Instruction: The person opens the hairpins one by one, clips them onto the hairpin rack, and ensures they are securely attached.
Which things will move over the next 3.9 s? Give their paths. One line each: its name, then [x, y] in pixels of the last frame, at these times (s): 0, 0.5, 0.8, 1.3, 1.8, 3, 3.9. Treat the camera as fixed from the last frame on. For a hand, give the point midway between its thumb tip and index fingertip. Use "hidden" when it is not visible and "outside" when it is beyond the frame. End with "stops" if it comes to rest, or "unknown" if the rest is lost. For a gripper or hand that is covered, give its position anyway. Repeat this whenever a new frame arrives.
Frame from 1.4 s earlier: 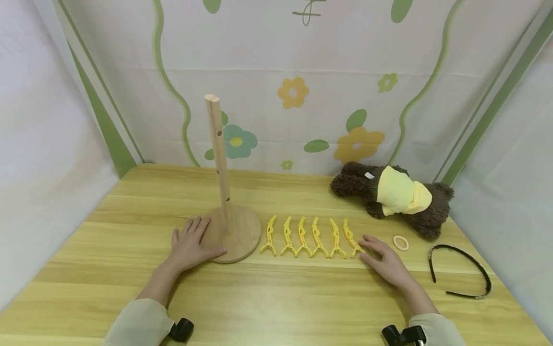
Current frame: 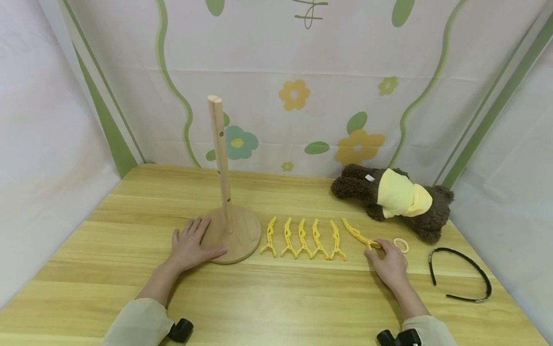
yellow alligator hair clip: [360, 235] [363, 231] [358, 221] [321, 206] [269, 212] [234, 222] [235, 221]
right hand: [372, 246] [379, 237] [375, 226] [338, 211] [287, 213] [248, 221] [247, 219]

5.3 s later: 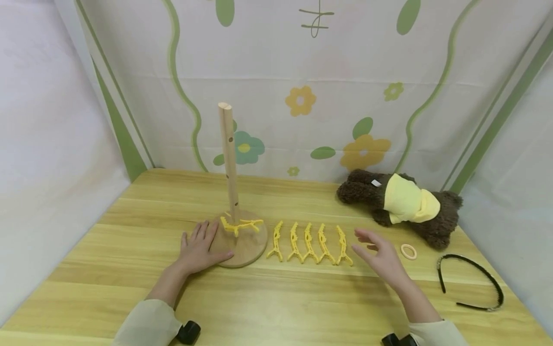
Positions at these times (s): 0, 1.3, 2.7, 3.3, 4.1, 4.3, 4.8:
yellow alligator hair clip: [343, 246] [344, 244] [362, 232] [339, 214] [268, 207] [256, 212] [241, 214]
right hand: [355, 239] [355, 256] [374, 241] [351, 226] [281, 216] [267, 217] [253, 217]

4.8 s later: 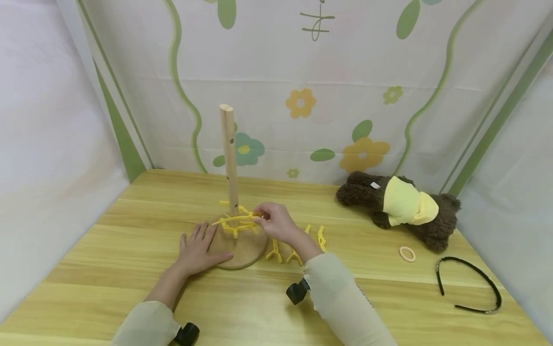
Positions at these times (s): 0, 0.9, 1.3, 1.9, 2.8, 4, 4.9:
yellow alligator hair clip: [321, 240] [321, 240] [321, 240] [321, 240] [323, 245] [329, 242] [323, 222]
right hand: [252, 218] [251, 219] [270, 213] [326, 236] [331, 260] [341, 254] [342, 226]

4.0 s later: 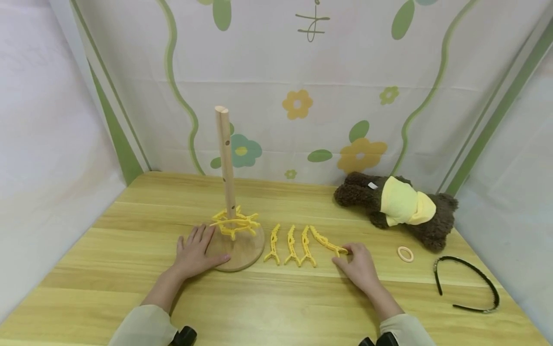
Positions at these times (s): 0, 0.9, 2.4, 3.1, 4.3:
yellow alligator hair clip: [327, 243] [321, 222] [237, 210] stops
right hand: [339, 255] [339, 227] [254, 208] [250, 208] [309, 233]

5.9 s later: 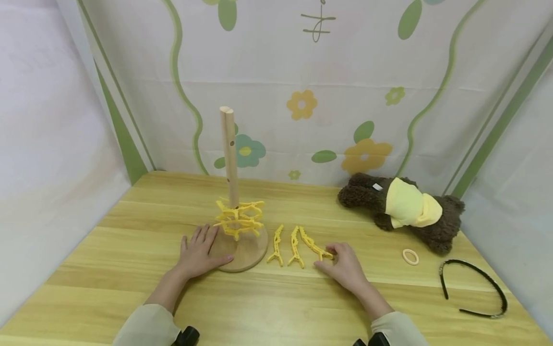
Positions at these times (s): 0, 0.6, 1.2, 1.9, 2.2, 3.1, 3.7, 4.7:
yellow alligator hair clip: [312, 244] [322, 240] [320, 229] [281, 195] [259, 194] [238, 195] stops
right hand: [322, 257] [334, 249] [339, 232] [299, 196] [277, 195] [254, 197] [256, 195] [300, 251]

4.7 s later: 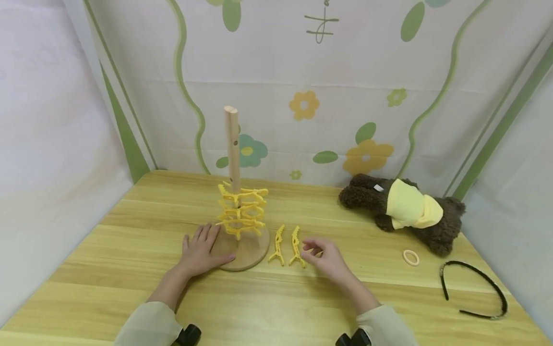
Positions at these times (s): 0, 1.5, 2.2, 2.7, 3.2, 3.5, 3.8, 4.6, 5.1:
yellow alligator hair clip: [296, 246] [305, 241] [309, 208] [289, 185] [250, 182] [239, 183] stops
right hand: [301, 251] [316, 250] [325, 211] [308, 186] [270, 180] [259, 181] [256, 182] [257, 180] [285, 215]

